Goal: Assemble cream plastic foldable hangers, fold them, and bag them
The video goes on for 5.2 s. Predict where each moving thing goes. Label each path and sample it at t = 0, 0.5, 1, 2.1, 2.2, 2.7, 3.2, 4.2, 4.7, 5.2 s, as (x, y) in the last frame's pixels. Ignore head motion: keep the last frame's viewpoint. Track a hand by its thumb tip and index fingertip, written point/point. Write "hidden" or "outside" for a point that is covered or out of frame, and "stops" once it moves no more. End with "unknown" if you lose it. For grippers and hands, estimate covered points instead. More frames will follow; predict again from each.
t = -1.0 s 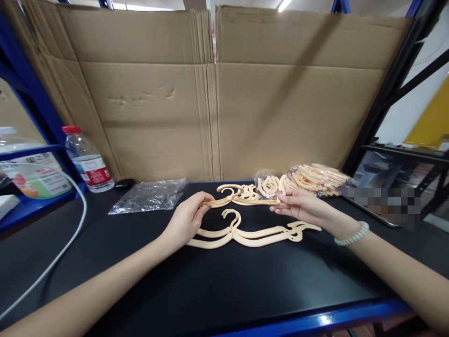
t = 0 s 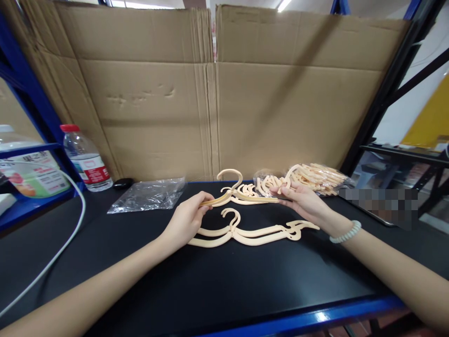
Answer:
cream plastic hanger body: (232, 194) (234, 196) (234, 196) (228, 191) (223, 186) (233, 228) (231, 239) (231, 230) stops
cream hanger end piece: (288, 180) (283, 189) (282, 190) (288, 181) (288, 182) (303, 213) (302, 236) (297, 227) stops
left hand: (208, 205)/(214, 205) (207, 207)/(213, 206) (208, 207)/(213, 207) (211, 209)/(215, 207) (207, 204)/(210, 205) (202, 234)/(201, 241) (202, 251)/(205, 256) unknown
right hand: (278, 188)/(279, 189) (277, 194)/(279, 196) (275, 199)/(279, 201) (277, 188)/(276, 189) (286, 180)/(280, 183) (305, 213)/(298, 212) (303, 241)/(303, 235) unknown

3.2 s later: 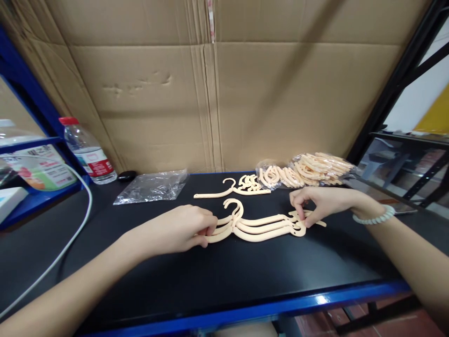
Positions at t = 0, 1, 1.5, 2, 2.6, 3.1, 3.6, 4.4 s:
cream plastic hanger body: (232, 191) (232, 191) (232, 191) (232, 191) (232, 191) (231, 188) (230, 177) (233, 180)
cream hanger end piece: (304, 225) (299, 217) stops
cream hanger end piece: hidden hidden hidden hidden hidden (252, 177) (275, 159) (291, 163)

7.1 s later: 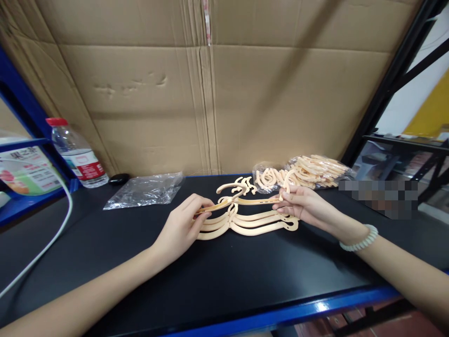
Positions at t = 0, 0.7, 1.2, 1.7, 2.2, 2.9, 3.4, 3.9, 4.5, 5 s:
cream plastic hanger body: (230, 226) (230, 226) (230, 226) (230, 226) (230, 226) (239, 216) stops
cream plastic hanger body: (234, 199) (231, 189) (227, 182) (232, 228) (230, 233) (239, 221) stops
cream plastic hanger body: (231, 220) (231, 220) (231, 220) (231, 220) (231, 220) (239, 211) stops
cream plastic hanger body: (231, 214) (231, 214) (231, 214) (231, 214) (231, 214) (239, 207) stops
cream hanger end piece: (286, 185) (293, 183) (303, 179) (307, 225) (298, 229) (313, 216) (310, 220) (307, 223) stops
cream hanger end piece: hidden hidden hidden hidden hidden hidden hidden (252, 189) (254, 177) (209, 206)
left hand: (207, 210)/(213, 210) (209, 212)/(215, 209) (204, 204)/(207, 202) (198, 240)/(195, 246) (199, 247)/(199, 242) (211, 227)/(216, 231) (212, 221)/(218, 223) (203, 209)/(205, 210) (201, 208)/(201, 210) (222, 219)/(222, 209)
right hand: (279, 194)/(282, 198) (279, 193)/(285, 197) (299, 177)/(291, 177) (305, 224)/(301, 221) (284, 220)/(278, 215) (268, 231)/(257, 206) (271, 216)/(260, 194) (253, 196)/(251, 196) (256, 176)/(251, 172) (230, 209)/(234, 199)

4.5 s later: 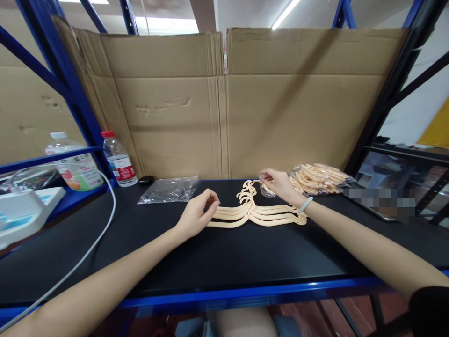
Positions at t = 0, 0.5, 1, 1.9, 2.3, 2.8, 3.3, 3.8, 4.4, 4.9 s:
cream plastic hanger body: (249, 217) (249, 217) (249, 216) (270, 192) (273, 192) (272, 197) (269, 202) (268, 200) (272, 186) (256, 217)
cream hanger end piece: (302, 219) (302, 219) (303, 212) (309, 206) (309, 204) (308, 200) (307, 202) (309, 207) (316, 212) (315, 218)
cream hanger end piece: (261, 181) (226, 199) (210, 201) (202, 194) (207, 192) (208, 194) (205, 196) (201, 198) (207, 201) (192, 229)
left hand: (219, 203)/(218, 204) (236, 208)/(235, 203) (229, 203)/(221, 208) (223, 198)/(217, 201) (223, 200)/(215, 203) (224, 204)/(217, 208) (223, 209)/(213, 208) (221, 208)/(210, 207) (228, 210)/(225, 214) (236, 244)/(248, 236)
right hand: (263, 180)/(258, 176) (242, 202)/(245, 196) (254, 221)/(259, 220) (269, 200)/(271, 201) (274, 198)/(275, 200) (273, 200)/(272, 200) (272, 205)/(270, 206) (271, 205)/(271, 205) (274, 196)/(273, 193) (263, 222)/(262, 223)

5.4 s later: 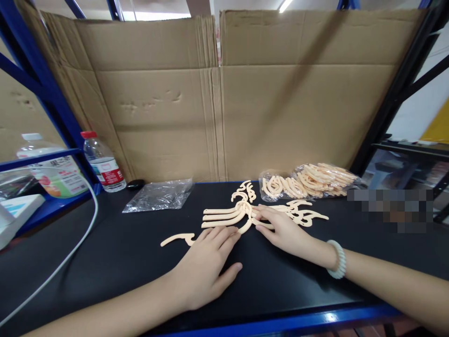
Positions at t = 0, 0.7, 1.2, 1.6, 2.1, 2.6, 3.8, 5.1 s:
cream plastic hanger body: (247, 213) (247, 210) (247, 209) (247, 209) (247, 209) (247, 210) (269, 183) (273, 197)
cream hanger end piece: (184, 238) (188, 230) stops
cream hanger end piece: hidden hidden hidden (250, 190) (251, 182) (225, 227) (197, 204) (196, 199)
left hand: (238, 265)/(245, 238) (236, 259)/(245, 236) (238, 278)/(254, 274) (239, 276)/(252, 275) (238, 238)/(241, 225) (231, 234)/(231, 238) (215, 209)/(212, 214) (211, 210)/(205, 211)
right hand: (258, 224)/(256, 226) (258, 208)/(258, 209) (250, 194)/(247, 196) (251, 195)/(250, 197) (249, 183)/(248, 183) (249, 217)/(235, 210) (278, 198)/(275, 195) (280, 205)/(276, 203)

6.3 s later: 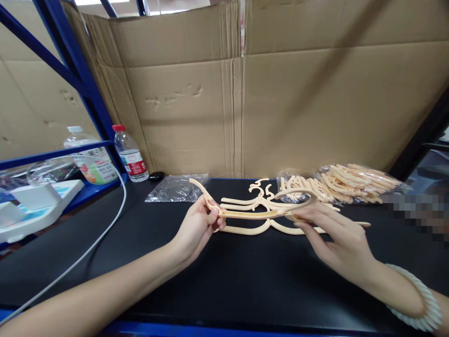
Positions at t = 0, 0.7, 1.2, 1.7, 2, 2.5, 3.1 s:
cream plastic hanger body: (286, 209) (286, 185) (271, 221) (273, 228) (273, 226) (273, 225) (275, 228)
cream hanger end piece: (361, 225) (368, 234) (351, 233) (355, 231) (356, 232) (360, 232) (352, 241)
cream hanger end piece: (208, 197) (210, 200) (200, 239) (203, 239) (204, 231) stops
left hand: (223, 211)/(215, 208) (254, 252)/(256, 257) (258, 285)/(263, 278) (257, 281)/(265, 274) (256, 281)/(263, 267) (252, 267)/(262, 263) (250, 261)/(261, 264)
right hand: (304, 220)/(294, 218) (303, 207)/(297, 201) (296, 236)/(290, 237) (301, 240)/(293, 238) (295, 235)/(287, 230) (295, 229)/(287, 225) (278, 190)/(272, 194)

